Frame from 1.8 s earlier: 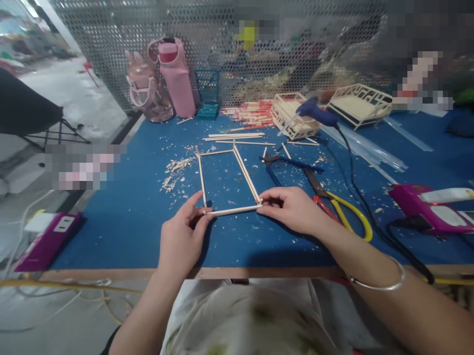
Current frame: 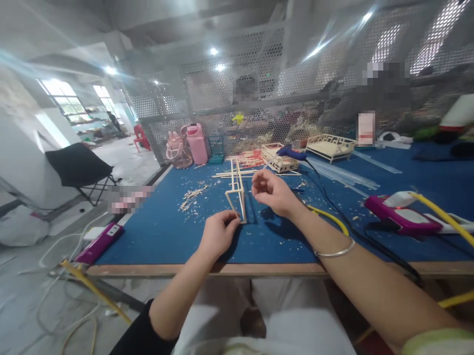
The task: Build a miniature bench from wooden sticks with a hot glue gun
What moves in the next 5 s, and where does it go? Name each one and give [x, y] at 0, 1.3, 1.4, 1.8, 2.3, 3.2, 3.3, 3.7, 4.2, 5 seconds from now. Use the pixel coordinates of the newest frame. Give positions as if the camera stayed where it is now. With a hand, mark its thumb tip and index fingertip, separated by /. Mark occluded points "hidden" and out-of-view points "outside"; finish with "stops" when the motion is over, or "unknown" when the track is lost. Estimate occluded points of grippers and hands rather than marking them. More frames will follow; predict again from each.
rectangular wooden stick frame: [237, 192] [239, 186] [239, 187] [240, 187] [251, 188] [240, 187] stops
left hand: [239, 218]/[244, 219] [239, 195]/[227, 179] [239, 199]/[227, 179] [238, 199]/[235, 197] [236, 197]/[234, 192] [236, 202]/[236, 198] stops
right hand: [256, 197]/[251, 185] [232, 213]/[237, 213] [233, 212]/[236, 212] [234, 213]/[235, 212] [240, 220]/[238, 222] [239, 225]/[238, 219] [245, 226]/[239, 222] [247, 223]/[242, 223] [247, 222]/[241, 223] [239, 221]/[240, 224]

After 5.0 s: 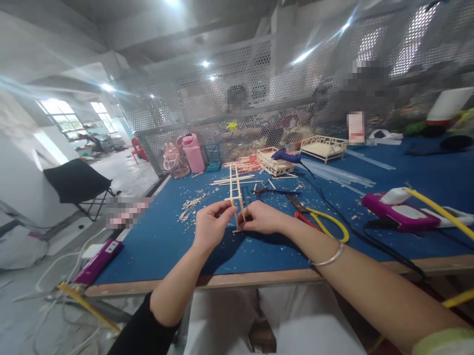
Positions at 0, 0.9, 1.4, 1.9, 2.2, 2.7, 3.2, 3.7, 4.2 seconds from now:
rectangular wooden stick frame: [236, 195] [236, 197] [236, 198] [236, 197] [233, 196] [254, 200] stops
thin wooden stick: [235, 214] [236, 217] [238, 216] [241, 216] [238, 217] [238, 225] [239, 234] [244, 234] [245, 236]
scissors with red and yellow handles: [307, 212] [304, 212] [305, 213] [300, 217] [260, 214] [267, 219] [263, 230] [263, 234] [263, 235]
left hand: [235, 208]/[235, 205] [236, 208]/[238, 205] [238, 210]/[239, 207] [241, 213]/[244, 211] [240, 215]/[245, 215] [241, 219]/[245, 220] [241, 235]/[248, 230] [246, 237]/[252, 235] [246, 239]/[254, 244]
right hand: [239, 230]/[240, 233] [302, 223]/[309, 214] [320, 232]/[307, 211] [316, 229]/[295, 212] [265, 226]/[266, 212] [273, 238]/[272, 216] [272, 257]/[265, 230] [270, 258]/[269, 229] [266, 258]/[274, 244]

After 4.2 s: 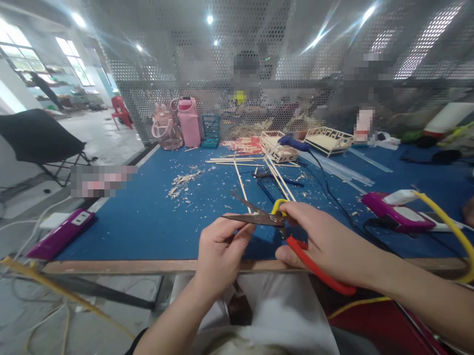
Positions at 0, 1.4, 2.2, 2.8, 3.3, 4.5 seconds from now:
thin wooden stick: [248, 221] [246, 213] [248, 219] [253, 221] [243, 214] [257, 217]
scissors with red and yellow handles: [279, 222] [272, 217] [274, 223] [278, 222] [267, 218] [282, 231]
left hand: [250, 224]/[259, 230] [244, 219]/[252, 216] [248, 224]/[258, 233] [250, 223]/[261, 225] [244, 215]/[249, 219] [253, 221]/[262, 233]
right hand: [271, 246]/[280, 232] [283, 235]/[277, 228] [283, 241]/[278, 233] [281, 235]/[281, 233] [277, 235]/[272, 229] [293, 252]/[287, 246]

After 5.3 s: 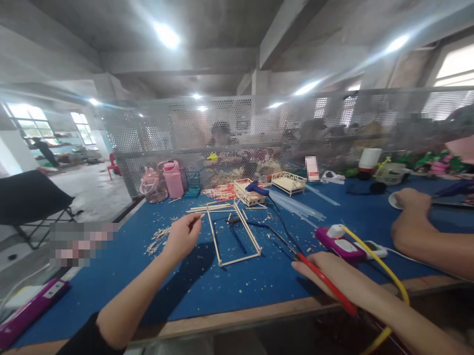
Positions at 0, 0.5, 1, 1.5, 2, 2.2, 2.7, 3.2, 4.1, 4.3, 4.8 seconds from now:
rectangular wooden stick frame: [232, 234] [232, 234] [232, 234] [232, 234] [232, 234] [232, 234] [213, 226] [211, 248] stops
thin wooden stick: [200, 218] [201, 221] [205, 229] [202, 225] [217, 229] [223, 229] [242, 210] [238, 207] [215, 272] [216, 271] [220, 268]
scissors with red and yellow handles: [304, 258] [265, 237] [267, 252] stops
left hand: [201, 221]/[205, 220] [202, 221]/[204, 220] [206, 229]/[210, 233] [201, 227]/[205, 230] [217, 225]/[212, 226] [222, 240]/[217, 229] [194, 241]/[195, 245] [196, 278]/[200, 280] [202, 280]/[202, 279] [202, 277]/[202, 278] [204, 275]/[203, 281]
right hand: [293, 263]/[314, 284] [263, 234]/[271, 245] [236, 232]/[242, 244] [238, 233]/[238, 238] [232, 236]/[231, 236] [232, 240]/[233, 244] [244, 220]/[248, 226] [245, 221]/[242, 222] [231, 262]/[231, 267] [231, 262]/[233, 266] [233, 262]/[229, 250]

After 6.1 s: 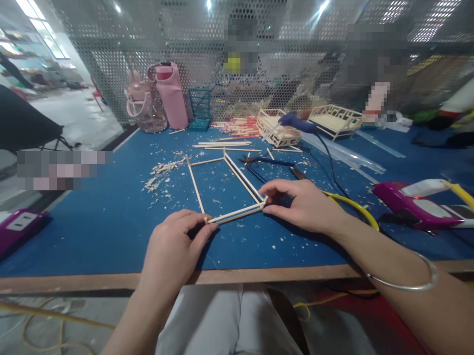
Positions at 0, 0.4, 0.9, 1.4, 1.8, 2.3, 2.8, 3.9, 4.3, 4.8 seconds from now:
rectangular wooden stick frame: [223, 186] [221, 186] [220, 186] [221, 176] [206, 146] [203, 133] [207, 138] [210, 178] stops
thin wooden stick: [236, 213] [233, 213] [234, 214] [227, 184] [210, 110] [200, 89] [210, 124] [191, 163] [229, 204] [215, 214]
scissors with red and yellow handles: [324, 195] [324, 195] [324, 195] [324, 195] [324, 195] [324, 195] [324, 195] [324, 195] [320, 196] [339, 198]
left hand: [214, 222]/[213, 226] [210, 221]/[210, 227] [210, 220]/[211, 228] [196, 192]/[194, 201] [168, 86]/[158, 123] [145, 51]/[136, 88] [180, 134]/[170, 146] [168, 184]/[176, 187] [209, 229]/[218, 232] [212, 241]/[217, 246]
right hand: [265, 207]/[260, 199] [261, 202]/[259, 207] [260, 203]/[260, 209] [275, 191]/[260, 182] [252, 176]/[248, 152] [237, 134]/[233, 138] [241, 143]/[232, 142] [274, 158]/[255, 137] [338, 209]/[320, 193] [320, 222]/[318, 193]

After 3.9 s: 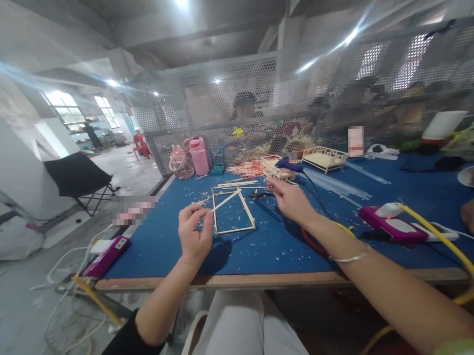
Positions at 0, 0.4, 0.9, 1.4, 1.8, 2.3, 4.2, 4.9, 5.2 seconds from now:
thin wooden stick: [224, 201] [246, 223] [239, 230] [281, 248] [274, 249] [229, 173] hidden [236, 197] [233, 188]
scissors with red and yellow handles: [311, 225] [309, 218] [317, 219] [299, 209] [300, 207] [260, 178] hidden [242, 193] [271, 184]
left hand: [213, 214]/[216, 215] [236, 235]/[241, 242] [238, 245]/[241, 250] [275, 270]/[274, 276] [270, 261]/[274, 269] [231, 178]/[234, 185] unknown
right hand: [275, 194]/[260, 181] [329, 228]/[315, 217] [314, 237]/[314, 217] [280, 230]/[283, 206] [280, 232]/[283, 209] [255, 193]/[251, 182] [264, 205]/[265, 203] [247, 221]/[249, 207] [268, 207]/[265, 196]

